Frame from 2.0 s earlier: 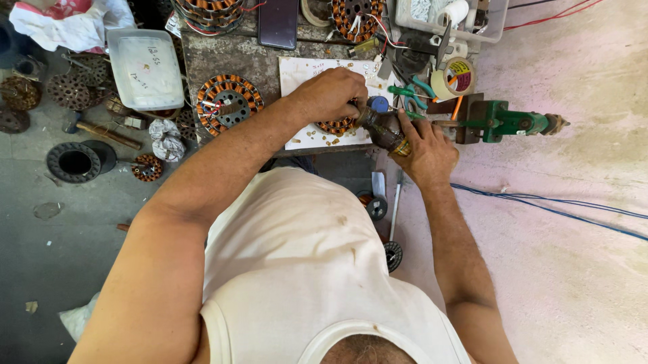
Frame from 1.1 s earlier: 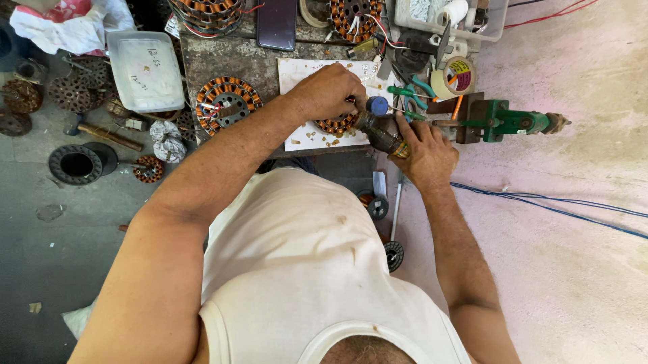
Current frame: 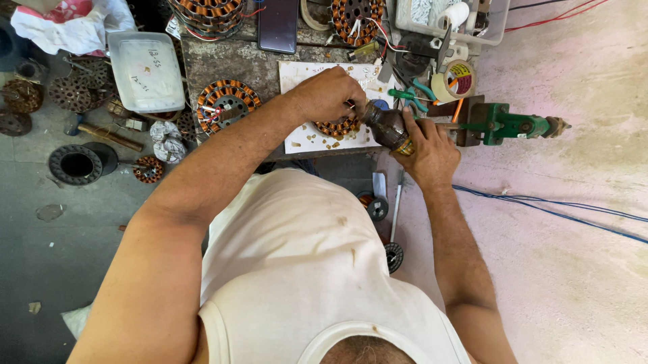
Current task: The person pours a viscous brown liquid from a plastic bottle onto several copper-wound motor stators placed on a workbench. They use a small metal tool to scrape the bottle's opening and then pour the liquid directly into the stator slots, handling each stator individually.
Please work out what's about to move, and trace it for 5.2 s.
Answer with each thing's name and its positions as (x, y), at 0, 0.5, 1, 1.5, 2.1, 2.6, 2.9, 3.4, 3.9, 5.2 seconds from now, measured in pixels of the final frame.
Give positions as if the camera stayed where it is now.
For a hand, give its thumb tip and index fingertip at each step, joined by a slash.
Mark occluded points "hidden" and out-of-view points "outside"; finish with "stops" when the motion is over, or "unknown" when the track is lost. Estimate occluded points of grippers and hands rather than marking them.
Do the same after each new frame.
plastic bottle of brown liquid: (393, 131) (390, 139) (392, 135) (391, 136) (392, 134) (394, 130) (395, 132) (442, 145) (439, 133) (408, 138)
left hand: (351, 117)/(362, 114) (354, 117)/(360, 111) (353, 118)/(361, 113) (353, 117)/(360, 115) (354, 118)/(361, 115) (351, 117)/(359, 114) (352, 118)/(361, 113) (354, 115)/(367, 83) (320, 178)/(313, 173) (372, 120)/(372, 108)
right hand: (394, 158)/(406, 109) (395, 165)/(400, 116) (395, 160)/(403, 112) (396, 161)/(403, 113) (395, 160)/(405, 111) (396, 157)/(408, 109) (394, 160)/(409, 109) (415, 159)/(469, 129) (414, 151)/(451, 121) (388, 157)/(419, 121)

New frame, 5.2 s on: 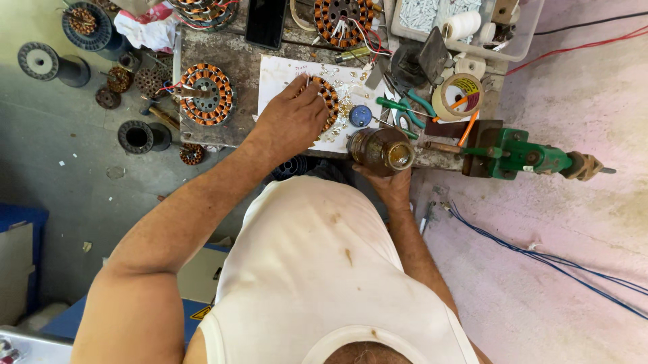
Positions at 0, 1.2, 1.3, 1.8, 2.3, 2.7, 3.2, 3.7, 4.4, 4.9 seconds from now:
plastic bottle of brown liquid: (380, 151) (381, 147) (383, 147) (381, 145) (381, 139) (399, 132) (401, 114) (382, 122) (387, 126) (397, 112)
copper-wound stator with shaft: (312, 105) (314, 105) (315, 105) (313, 103) (313, 99) (310, 88) (308, 101) (307, 100) (324, 102) (336, 118)
left hand: (316, 121)/(319, 109) (287, 111)/(294, 101) (283, 114)/(291, 104) (293, 111)/(290, 103) (298, 101)/(286, 101) (283, 94)/(286, 89) (274, 115)/(290, 110) (268, 118)/(286, 112) (282, 116)/(298, 117) (293, 127)/(308, 132)
right hand: (355, 168)/(394, 133) (353, 165)/(396, 131) (353, 165)/(390, 134) (353, 164)/(388, 135) (353, 159)/(397, 129) (367, 156)/(423, 106) (411, 150)/(407, 68) (407, 156)/(372, 82) (403, 153)/(362, 84) (419, 144)/(379, 74)

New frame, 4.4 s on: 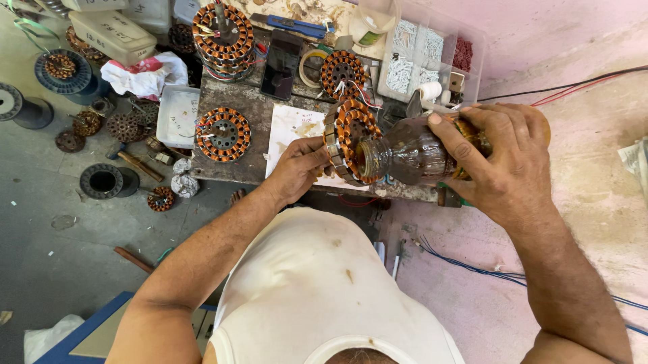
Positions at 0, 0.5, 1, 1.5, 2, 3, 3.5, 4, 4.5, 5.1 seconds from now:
plastic bottle of brown liquid: (435, 149) (439, 141) (449, 136) (454, 134) (462, 136) (461, 151) (459, 149) (458, 144) (461, 135) (467, 128)
copper-wound stator with shaft: (352, 142) (361, 154) (368, 168) (366, 169) (363, 160) (355, 133) (359, 133) (370, 148) (377, 164) (378, 165)
left hand: (327, 149)/(339, 151) (336, 157)/(346, 162) (343, 171)/(356, 168) (339, 173)/(351, 173) (336, 166)/(348, 162) (329, 144)/(343, 142) (335, 143)/(345, 147) (343, 153)/(354, 157) (349, 165)/(358, 172) (349, 168)/(355, 174)
right hand: (438, 170)/(430, 119) (446, 165)/(439, 113) (448, 160)/(448, 110) (456, 165)/(454, 106) (465, 160)/(460, 108) (465, 175)/(457, 125) (457, 174)/(450, 120) (460, 165)/(453, 119) (470, 161)/(459, 106) (468, 152)/(468, 100)

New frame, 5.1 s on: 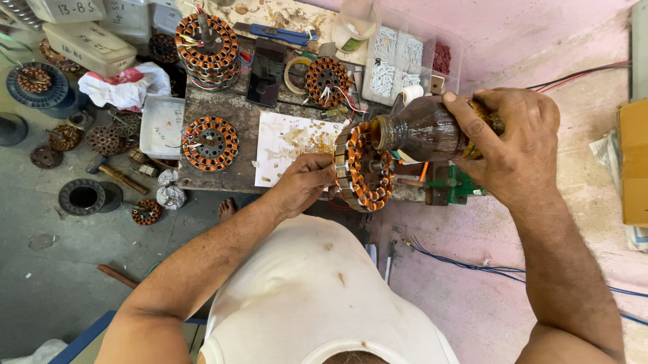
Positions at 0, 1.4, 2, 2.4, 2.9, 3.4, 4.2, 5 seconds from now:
plastic bottle of brown liquid: (448, 127) (451, 124) (445, 133) (440, 139) (440, 144) (439, 146) (436, 138) (437, 129)
copper-wound stator with shaft: (364, 166) (358, 166) (345, 150) (337, 134) (336, 127) (337, 125) (344, 128) (359, 146)
left hand: (336, 170)/(343, 176) (331, 172)/(343, 168) (317, 159)/(331, 152) (310, 143)/(322, 141) (313, 138)/(324, 136) (316, 138)/(321, 145) (323, 137)/(332, 147) (334, 150)/(344, 153)
right hand: (450, 150)/(448, 101) (455, 147)/(454, 100) (452, 153)/(446, 106) (448, 159)/(436, 114) (448, 164)/(435, 120) (450, 164)/(433, 121) (446, 158)/(431, 113) (450, 148)/(436, 105)

